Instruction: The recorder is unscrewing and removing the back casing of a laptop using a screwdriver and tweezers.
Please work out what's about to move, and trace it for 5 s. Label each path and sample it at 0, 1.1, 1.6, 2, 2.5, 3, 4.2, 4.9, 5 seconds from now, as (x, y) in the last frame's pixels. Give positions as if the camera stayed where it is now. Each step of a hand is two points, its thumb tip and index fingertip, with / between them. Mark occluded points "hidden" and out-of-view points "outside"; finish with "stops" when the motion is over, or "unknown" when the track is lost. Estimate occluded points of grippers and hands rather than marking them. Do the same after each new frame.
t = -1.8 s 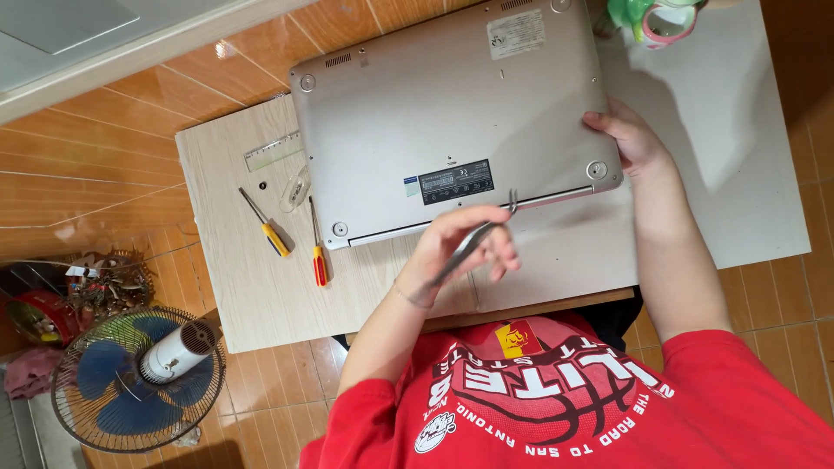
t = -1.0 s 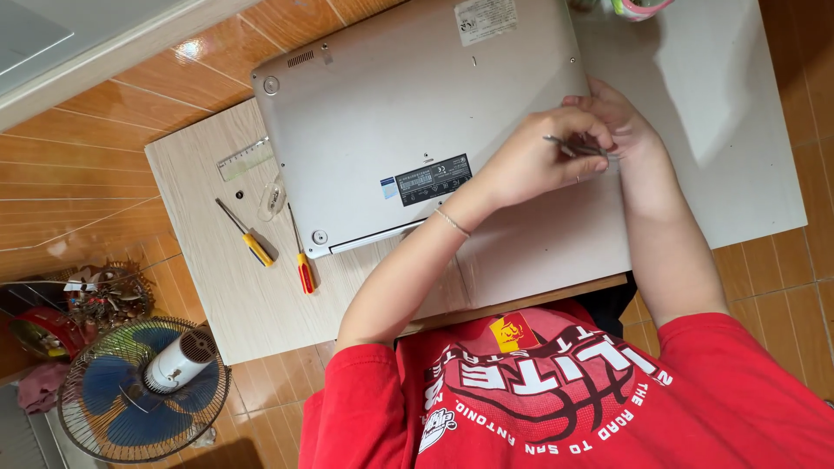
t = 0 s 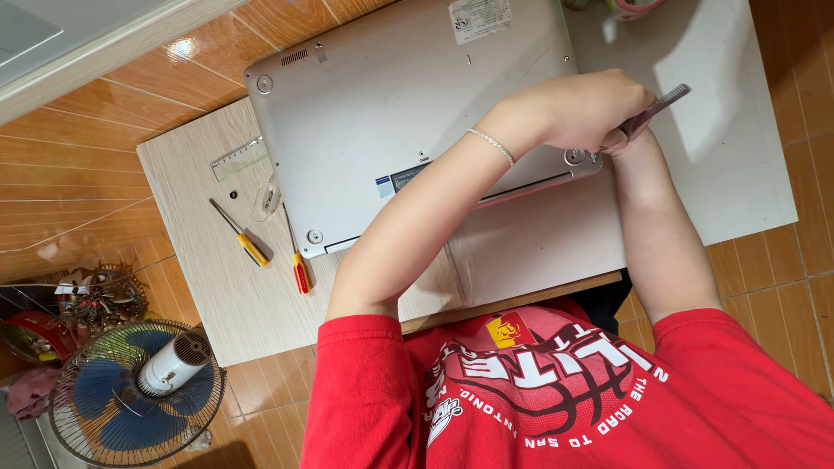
silver laptop: (420, 115) (440, 108) (445, 102) (445, 103) (430, 107) (425, 110) (421, 107) (418, 101) (421, 99)
curved metal tweezers: (644, 117) (197, 314) (215, 306) (246, 303) stops
red and yellow screwdriver: (297, 259) (297, 259) (297, 256) (297, 254) (237, 260) hidden hidden hidden hidden
left hand: (620, 140)/(626, 127) (323, 239)/(310, 233) (309, 250)/(307, 246) (309, 262)/(291, 251) (240, 283)/(236, 267) (540, 154)/(539, 147) (641, 143)/(640, 144) (635, 134)/(649, 123) (631, 132)/(645, 123)
right hand: (621, 132)/(599, 131) (573, 94)/(557, 71) (579, 89)/(566, 76) (580, 89)/(561, 73) (568, 91)/(550, 72) (566, 96)/(548, 83) (582, 114)/(565, 100) (591, 95)/(582, 71) (589, 95)/(579, 71)

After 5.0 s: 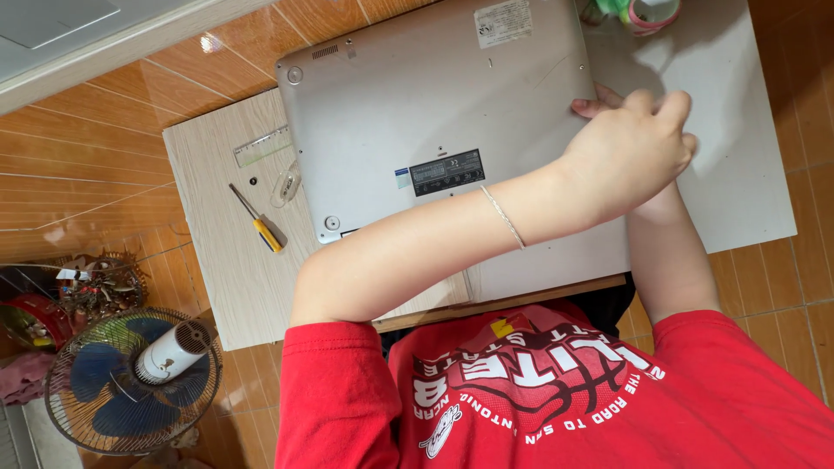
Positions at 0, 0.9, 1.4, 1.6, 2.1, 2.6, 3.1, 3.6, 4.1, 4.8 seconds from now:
silver laptop: (439, 108) (437, 106) (437, 108) (439, 115) (446, 126) (463, 118) (459, 116) (461, 122) (443, 129) (437, 129)
red and yellow screwdriver: hidden hidden hidden hidden (510, 172) (292, 295) (296, 247) (311, 259) stops
black and yellow screwdriver: (259, 223) (259, 223) (259, 223) (259, 223) (259, 223) (259, 223) (259, 223) (239, 249) (544, 224) hidden
left hand: (646, 152)/(660, 144) (621, 147)/(628, 148) (620, 157)/(628, 151) (601, 150)/(605, 151) (482, 156)/(484, 149) (308, 283)/(299, 282) (326, 252)/(319, 233) (242, 259)/(238, 251) (531, 244)/(552, 219) (560, 172)/(570, 162)
right hand: (604, 114)/(595, 91) (588, 113)/(580, 90) (585, 108)/(576, 85) (582, 118)/(568, 91) (586, 113)/(569, 93) (594, 112)/(580, 97) (594, 111)/(577, 91) (592, 115)/(576, 89) (589, 122)/(572, 98) (589, 117)/(568, 98)

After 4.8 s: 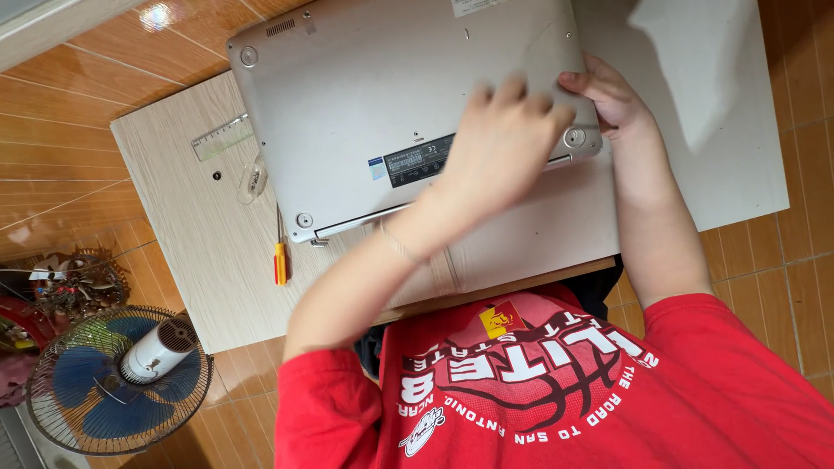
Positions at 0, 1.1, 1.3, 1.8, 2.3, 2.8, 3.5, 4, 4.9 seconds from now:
silver laptop: (412, 96) (410, 98) (408, 99) (407, 94) (410, 98) (411, 96) (418, 90) (451, 122) (454, 173)
black and yellow screwdriver: hidden (639, 9) (658, 10) outside (592, 54) (539, 108) (267, 182) (324, 276) (474, 326)
left hand: (540, 134)/(551, 122) (604, 97)/(613, 78) (608, 99)/(624, 80) (612, 85)/(618, 72) (577, 152)/(568, 130) (516, 118)/(539, 118) (279, 173)/(287, 180) (338, 263)/(345, 260) (487, 333)/(490, 321)
right hand: (570, 76)/(548, 56) (592, 51)/(584, 42) (610, 43)/(603, 35) (596, 60)/(587, 40) (566, 74)/(547, 55) (566, 72)/(545, 54) (558, 74)/(546, 40) (572, 13)/(554, 2) (398, 25)/(430, 19)

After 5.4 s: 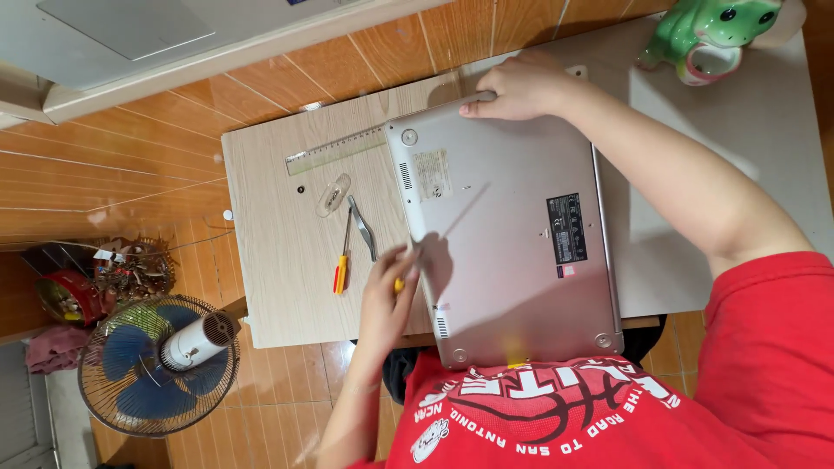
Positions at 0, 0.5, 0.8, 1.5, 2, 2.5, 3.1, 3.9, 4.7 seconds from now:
red and yellow screwdriver: (344, 259) (344, 259) (344, 259) (344, 259) (344, 259) (346, 243) (353, 234) (375, 191) hidden
black and yellow screwdriver: (414, 267) (369, 227) (384, 209) (388, 193) (386, 201) (386, 201) (386, 201) hidden (541, 53)
left hand: (417, 275)/(417, 256) (384, 209)/(382, 192) (386, 216)/(362, 189) (397, 221)/(385, 197) (341, 241)/(326, 225) (371, 247)/(362, 248) (367, 248)/(359, 235) (370, 198)/(363, 178) (538, 59)/(535, 48)
right hand: (465, 115)/(492, 101) (662, 37)/(658, 27) (614, 97)/(610, 69) (589, 88)/(594, 70) (595, 83)/(597, 78) (600, 80)/(597, 75) (625, 74)/(626, 72) (586, 108)/(598, 58) (588, 99)/(600, 70)

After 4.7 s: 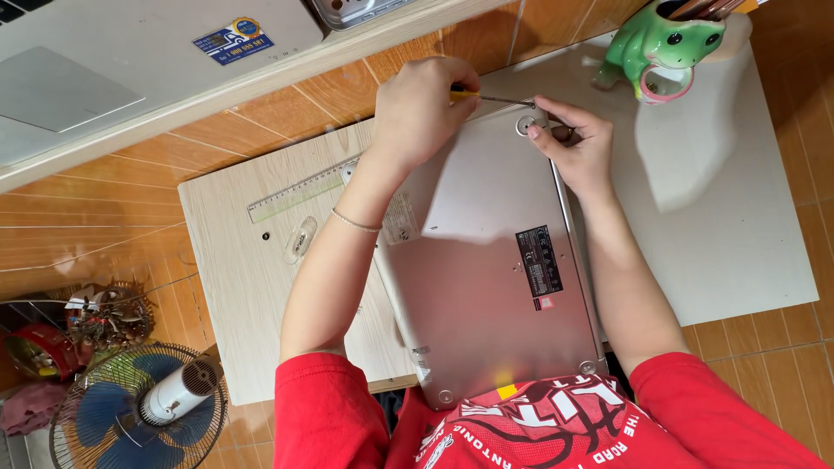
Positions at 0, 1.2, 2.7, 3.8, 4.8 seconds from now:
black and yellow screwdriver: (477, 95) hidden (524, 120) (471, 141) (378, 211)
left hand: (474, 101)/(471, 90) (584, 88)/(584, 88) (514, 160)/(511, 143) (478, 146)/(474, 136) (387, 204)/(379, 196)
right hand: (532, 128)/(540, 101) (551, 117)/(548, 99) (527, 124)/(529, 106) (527, 110)/(535, 105) (524, 109)/(533, 108)

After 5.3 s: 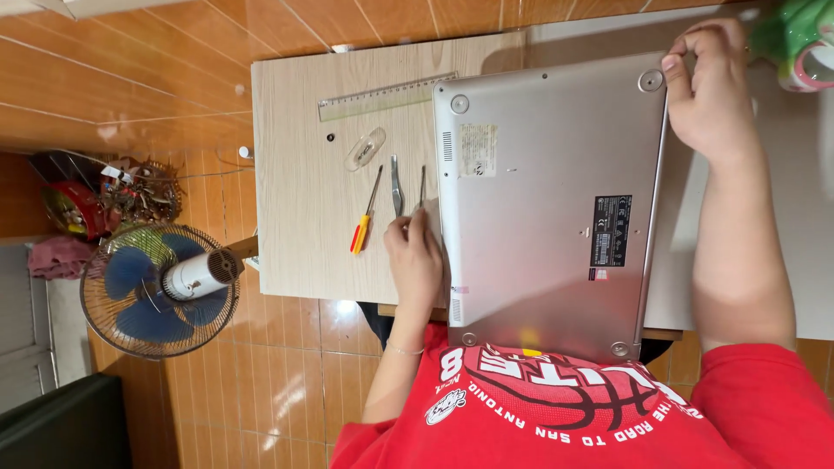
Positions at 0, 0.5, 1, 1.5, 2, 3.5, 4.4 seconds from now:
curved metal tweezers: (397, 190) (397, 190) (397, 191) (390, 192) (415, 209) (508, 197) (434, 175)
left hand: (427, 232)/(419, 211) (370, 223)/(361, 212) (401, 215)/(392, 205) (398, 216)/(384, 189) (431, 229)/(424, 213) (511, 188)/(515, 189) (439, 173)/(444, 173)
right hand: (676, 67)/(685, 67) (670, 67)/(680, 74) (676, 76)/(672, 64) (665, 72)/(674, 68) (654, 75)/(665, 69) (559, 230)/(577, 224) (563, 212)/(583, 180)

